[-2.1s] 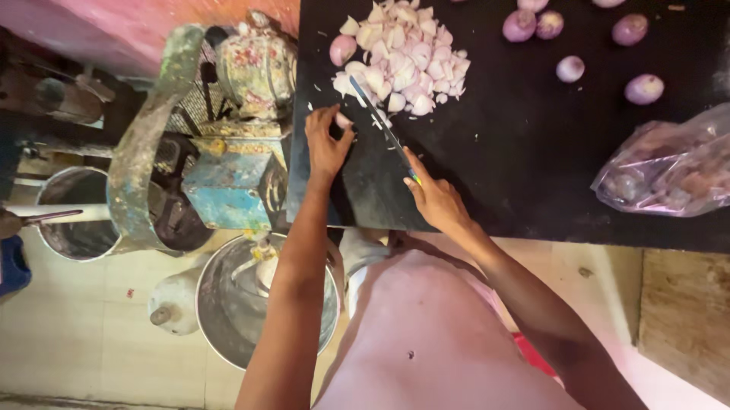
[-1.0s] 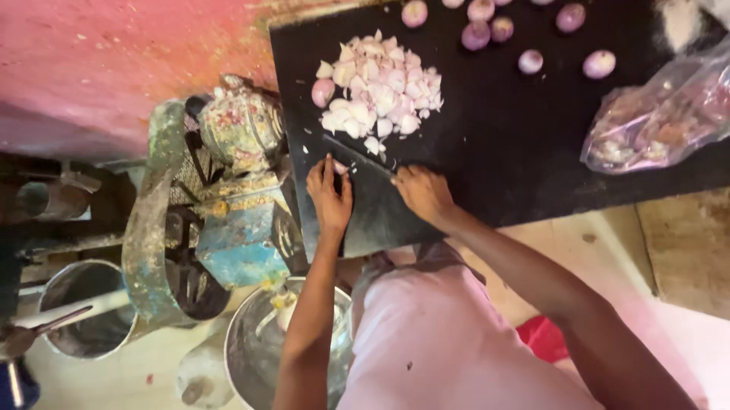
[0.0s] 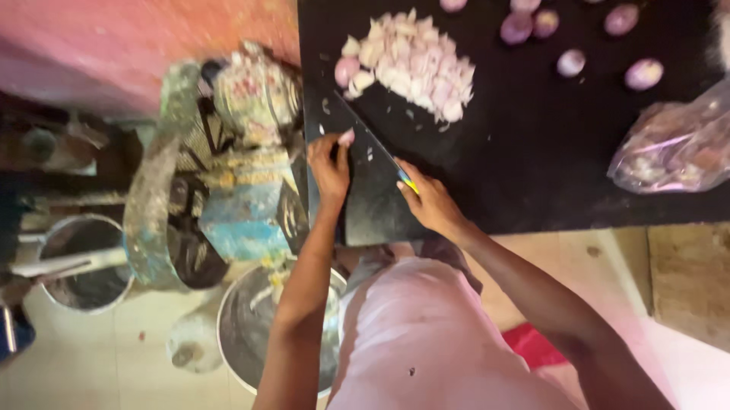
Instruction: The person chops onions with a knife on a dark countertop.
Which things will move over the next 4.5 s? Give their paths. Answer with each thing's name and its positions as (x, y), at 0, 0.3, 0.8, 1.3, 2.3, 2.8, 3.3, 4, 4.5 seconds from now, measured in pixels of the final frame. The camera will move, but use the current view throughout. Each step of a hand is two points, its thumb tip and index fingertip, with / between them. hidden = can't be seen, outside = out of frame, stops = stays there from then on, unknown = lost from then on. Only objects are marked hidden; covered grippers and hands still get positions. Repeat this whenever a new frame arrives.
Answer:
long knife with blue and yellow handle: (382, 148) (365, 139) (359, 135) (355, 122) (382, 151) (350, 133) (358, 134) (384, 157) (360, 142)
small peeled onion wedge: (347, 138) (346, 132) (338, 122) (342, 123) stops
right hand: (397, 181)/(395, 151) (386, 190)/(385, 160) (386, 180)/(377, 152) (381, 173)/(378, 143) (406, 198)/(401, 169) (373, 178)/(368, 148) (379, 185)/(376, 154) (407, 205)/(404, 176) (383, 190)/(377, 162)

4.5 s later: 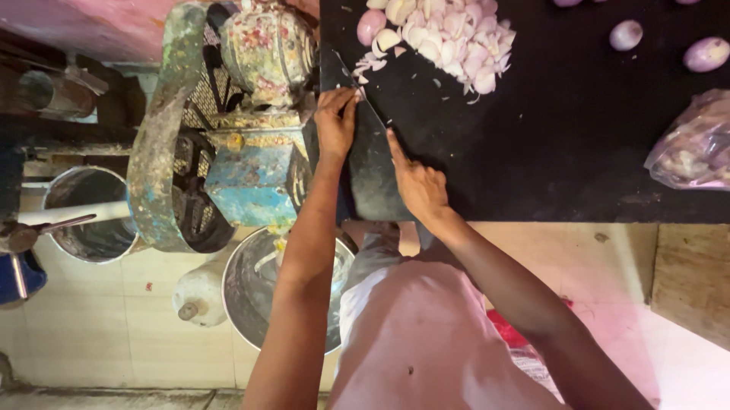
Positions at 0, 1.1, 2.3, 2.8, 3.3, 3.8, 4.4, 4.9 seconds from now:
long knife with blue and yellow handle: (376, 113) (389, 135) (381, 124) (427, 137) (483, 110) (500, 132) (384, 119) (366, 130)
peeled pink onion half: (371, 26) (371, 26) (371, 26) (371, 26) (371, 26) (379, 30) (344, 110) (343, 107)
pile of chopped onion: (454, 36) (454, 36) (454, 36) (454, 36) (433, 36) (422, 29) stops
left hand: (356, 101)/(354, 92) (355, 100)/(355, 92) (356, 101)/(356, 95) (358, 95)/(356, 87) (417, 70)/(411, 47) (364, 18)/(364, 6) (337, 116)/(333, 92) (341, 115)/(337, 95)
right hand: (397, 166)/(393, 136) (408, 184)/(405, 153) (397, 171)/(393, 141) (438, 188)/(445, 157) (486, 170)/(500, 140) (505, 186)/(524, 157) (404, 178)/(401, 143) (383, 182)/(381, 151)

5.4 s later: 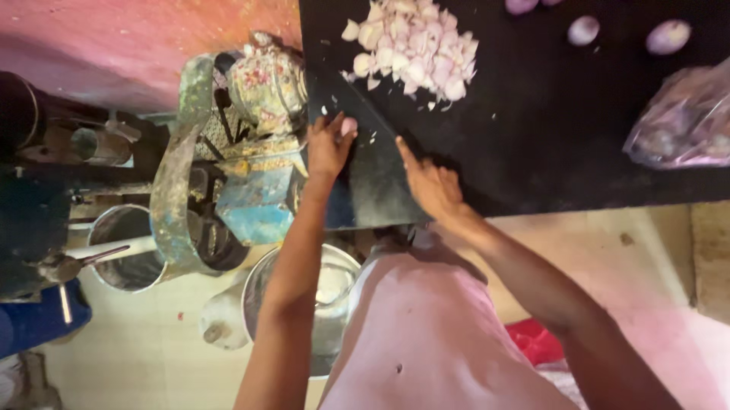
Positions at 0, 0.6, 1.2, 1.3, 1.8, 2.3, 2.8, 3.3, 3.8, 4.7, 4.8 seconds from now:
long knife with blue and yellow handle: (387, 123) (369, 129) (384, 114) (388, 120) (381, 121) (367, 122) stops
right hand: (412, 168)/(402, 141) (407, 172)/(386, 137) (408, 158)/(399, 128) (407, 150)/(403, 122) (389, 136)/(391, 122) (388, 150)/(371, 116) (389, 155)/(369, 123) stops

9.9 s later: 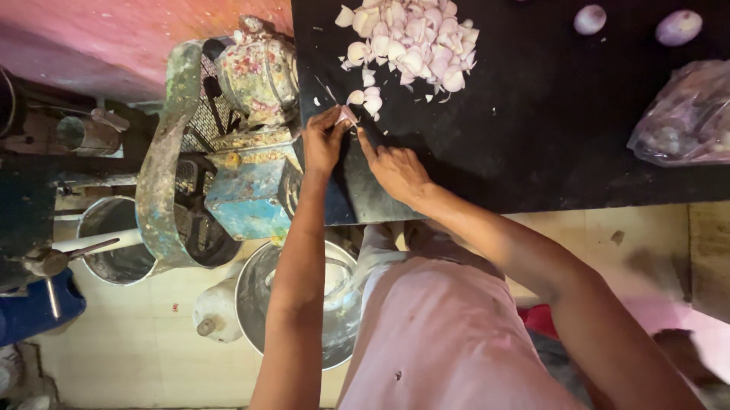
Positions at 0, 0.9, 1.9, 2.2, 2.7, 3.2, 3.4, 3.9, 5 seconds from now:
long knife with blue and yellow handle: (360, 132) (358, 134) (363, 138) (362, 138) (362, 135) (395, 134) (423, 133) (468, 138) (413, 126)
pile of chopped onion: (413, 41) (413, 41) (413, 41) (413, 41) (413, 41) (413, 41) (413, 41) (426, 13) (408, 45)
left hand: (346, 124)/(339, 108) (345, 122)/(338, 107) (344, 124)/(338, 109) (345, 123)/(338, 110) (350, 123)/(340, 109) (348, 127)/(343, 112) (354, 124)/(342, 100) (400, 64)/(405, 54) (345, 125)/(343, 112)
right hand: (387, 165)/(365, 129) (385, 164)/(365, 128) (390, 168)/(369, 133) (388, 169)/(367, 134) (382, 158)/(365, 127) (397, 138)/(393, 109) (420, 142)/(427, 107) (464, 153)/(478, 126) (427, 152)/(427, 142)

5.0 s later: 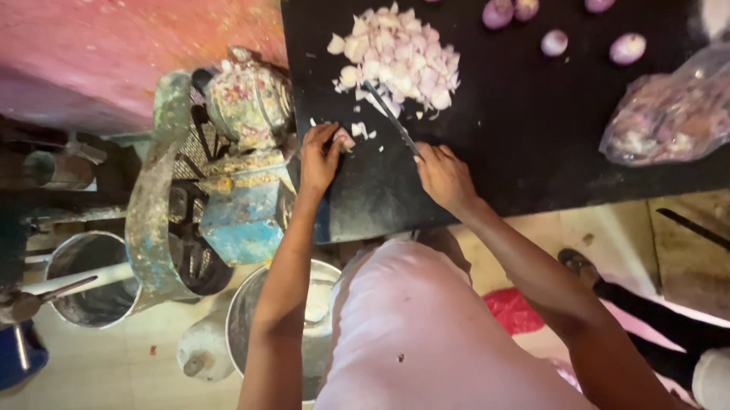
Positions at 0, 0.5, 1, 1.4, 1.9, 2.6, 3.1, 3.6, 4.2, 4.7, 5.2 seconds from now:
long knife with blue and yellow handle: (405, 137) (357, 141) (353, 138) (354, 138) (381, 148) (361, 139) (357, 139) (362, 139) (363, 137) (363, 143) (361, 144)
right hand: (419, 160)/(419, 151) (377, 173)/(364, 137) (374, 173)/(358, 135) (374, 165)/(358, 130) (400, 175)/(386, 141) (382, 170)/(367, 132) (379, 171)/(363, 133) (382, 168)/(368, 134) (382, 174)/(369, 134) (382, 178)/(368, 139) (380, 179)/(366, 141)

